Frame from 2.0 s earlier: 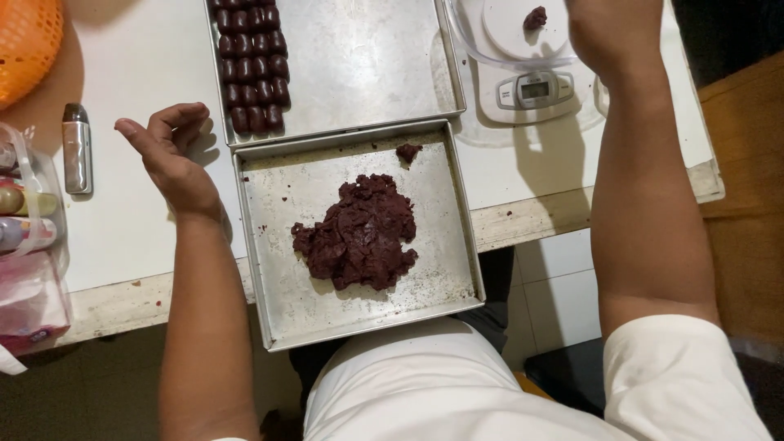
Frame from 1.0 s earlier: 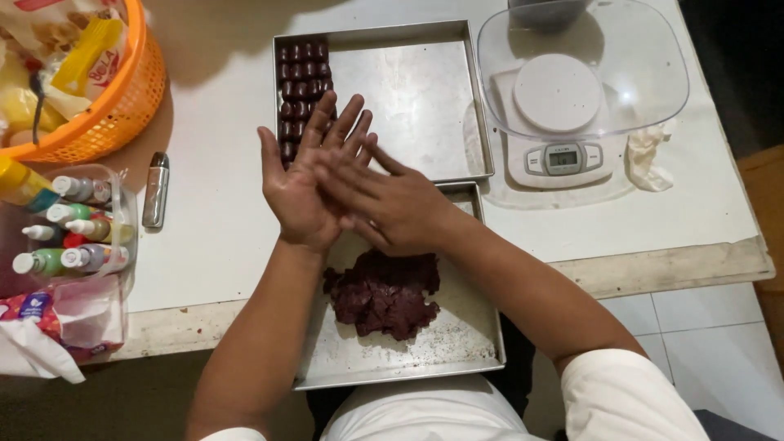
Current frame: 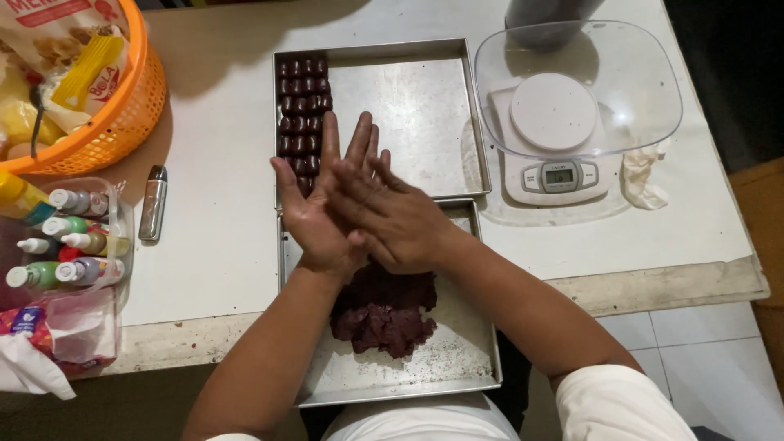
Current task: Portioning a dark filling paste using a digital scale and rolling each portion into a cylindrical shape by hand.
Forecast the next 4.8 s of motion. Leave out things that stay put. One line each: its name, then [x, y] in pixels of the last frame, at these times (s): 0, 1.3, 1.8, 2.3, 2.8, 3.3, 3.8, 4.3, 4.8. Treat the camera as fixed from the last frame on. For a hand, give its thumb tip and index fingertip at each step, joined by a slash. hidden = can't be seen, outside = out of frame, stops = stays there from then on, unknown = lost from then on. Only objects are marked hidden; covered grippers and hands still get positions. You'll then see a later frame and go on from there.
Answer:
dark paste portion: hidden hidden hidden [345, 179] [352, 181] [359, 183] [366, 185] [368, 190] [366, 180]
left hand: [268, 163]/[327, 106] [279, 156]/[349, 111] [253, 155]/[319, 100] [243, 160]/[309, 101] [244, 161]/[310, 104] [255, 160]/[316, 110] [294, 141]/[362, 120] [300, 143]/[365, 121] [358, 170]/[366, 159]
right hand: [349, 240]/[326, 191] [354, 223]/[331, 183] [344, 265]/[311, 238] [348, 217]/[329, 177] [347, 231]/[323, 193] [346, 231]/[323, 189] [361, 207]/[352, 161] [366, 203]/[356, 169] [377, 200]/[368, 185]

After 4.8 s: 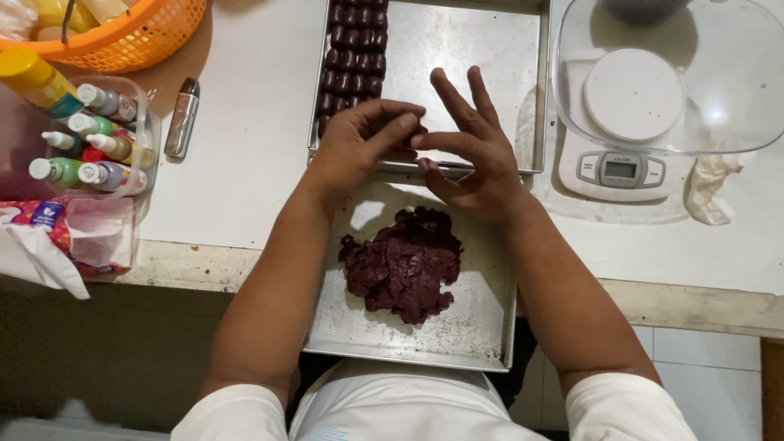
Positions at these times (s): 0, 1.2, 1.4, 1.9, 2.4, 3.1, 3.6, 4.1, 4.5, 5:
dark paste portion: [414, 135] [366, 127] [368, 125] [366, 133] stops
left hand: [410, 122]/[420, 111] [383, 137]/[359, 114] [385, 133]/[360, 115] [466, 330]/[467, 319] [490, 417]/outside [403, 331]/[412, 238] [397, 277]/[389, 208] [377, 249]/[371, 198] stops
right hand: [421, 159]/[417, 141] [432, 141]/[445, 156] [438, 138]/[447, 153] [443, 129]/[448, 145] [464, 123]/[471, 151] [476, 226]/[450, 196] [478, 200]/[469, 188] [441, 222]/[410, 211] [449, 227]/[417, 208] [449, 236]/[438, 213]

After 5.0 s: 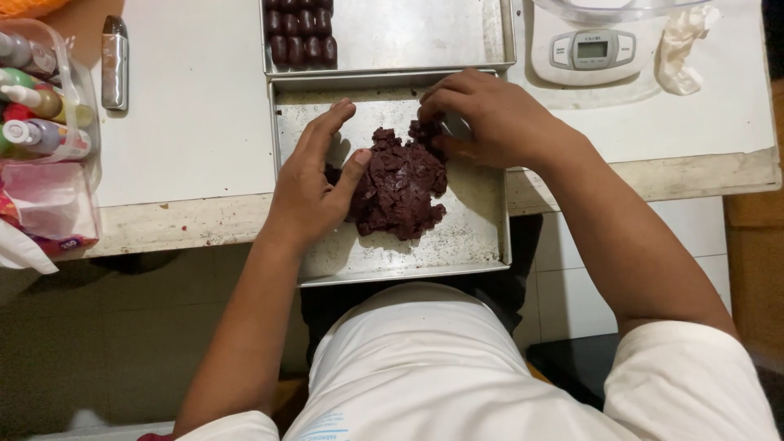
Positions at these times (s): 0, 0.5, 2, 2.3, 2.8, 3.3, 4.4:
dark paste portion: [426, 130] [430, 104] [411, 111] [422, 115] [446, 103] [362, 89] hidden
left hand: [365, 153]/[355, 107] [408, 167]/[403, 113] [417, 124]/[408, 94] [411, 130]/[412, 98] [424, 132]/[413, 105] [328, 31]/[414, 15] [259, 206]/[241, 155]
right hand: [437, 145]/[422, 122] [424, 123]/[425, 92] [425, 113]/[419, 88] [414, 121]/[415, 96] [453, 94]/[433, 82] [367, 104]/[350, 26] [298, 265]/[230, 193]

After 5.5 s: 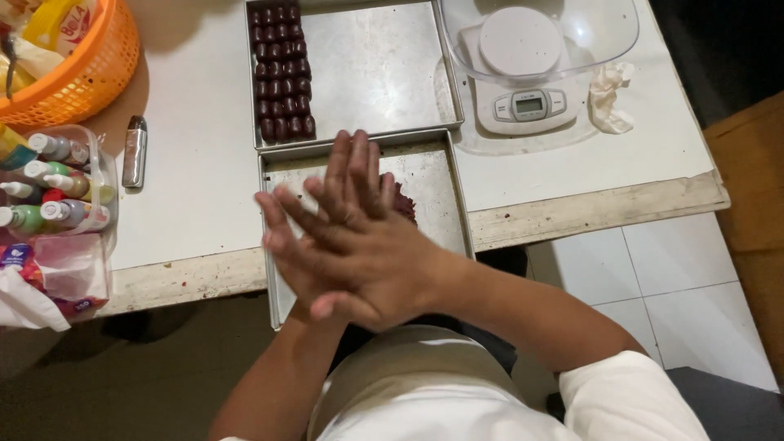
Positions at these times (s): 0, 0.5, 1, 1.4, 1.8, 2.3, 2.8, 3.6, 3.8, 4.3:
dark paste portion: hidden hidden [356, 244] [356, 210] [357, 182] [357, 143] [354, 117] [354, 122] [360, 127] [363, 123]
left hand: [253, 224]/[319, 149] [282, 176]/[372, 134] [330, 185]/[388, 166] [278, 149]/[379, 123] [268, 154]/[348, 106] [350, 123]/[369, 144] [361, 130]/[353, 104] [363, 137]/[349, 107] [362, 136]/[357, 115] [351, 125]/[357, 105]
right hand: [314, 313]/[271, 240] [333, 278]/[300, 207] [331, 215]/[300, 140] [294, 254]/[249, 168] [278, 306]/[219, 240] [369, 105]/[349, 67] [362, 131]/[359, 95] [362, 133]/[364, 111] [372, 129]/[368, 118] [381, 117]/[371, 109]

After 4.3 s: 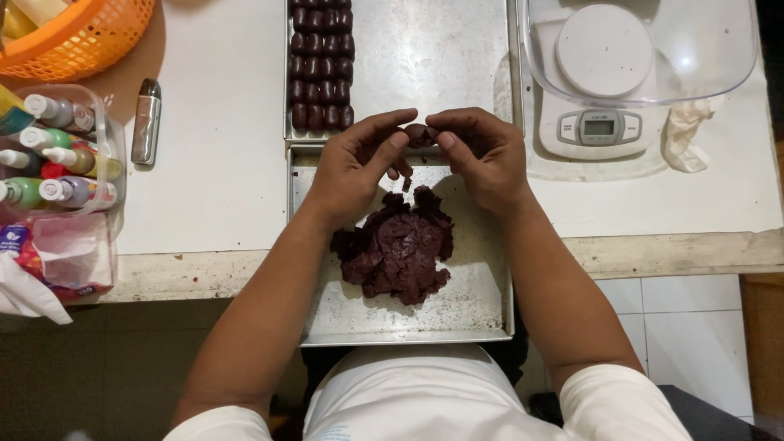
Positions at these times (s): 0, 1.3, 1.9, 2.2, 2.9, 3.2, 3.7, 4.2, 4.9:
left hand: [407, 138]/[415, 113] [408, 145]/[411, 113] [417, 151]/[415, 113] [416, 146]/[407, 113] [370, 117]/[407, 113] [392, 128]/[417, 118] [341, 114]/[416, 102] [259, 104]/[344, 49] [224, 103]/[303, 31]
right hand: [441, 130]/[430, 118] [438, 122]/[422, 117] [441, 125]/[425, 114] [440, 140]/[431, 159] [419, 150]/[422, 129] [422, 148]/[420, 115] [385, 183]/[368, 167] [383, 208]/[354, 171] [331, 202]/[303, 137]

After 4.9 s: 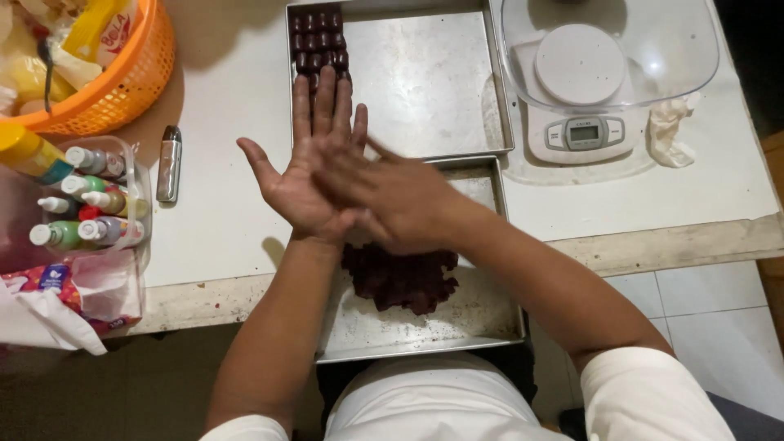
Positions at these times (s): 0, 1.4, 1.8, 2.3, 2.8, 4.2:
dark paste portion: hidden [361, 170] [370, 177] [354, 179] [339, 180] hidden
left hand: [241, 141]/[307, 74] [292, 123]/[369, 96] [320, 120]/[398, 112] [264, 132]/[340, 86] [242, 145]/[320, 83] [259, 136]/[334, 84]
right hand: [341, 221]/[312, 165] [371, 189]/[350, 147] [362, 197]/[353, 156] [358, 247]/[322, 196] [351, 225]/[319, 171] [352, 239]/[322, 190]

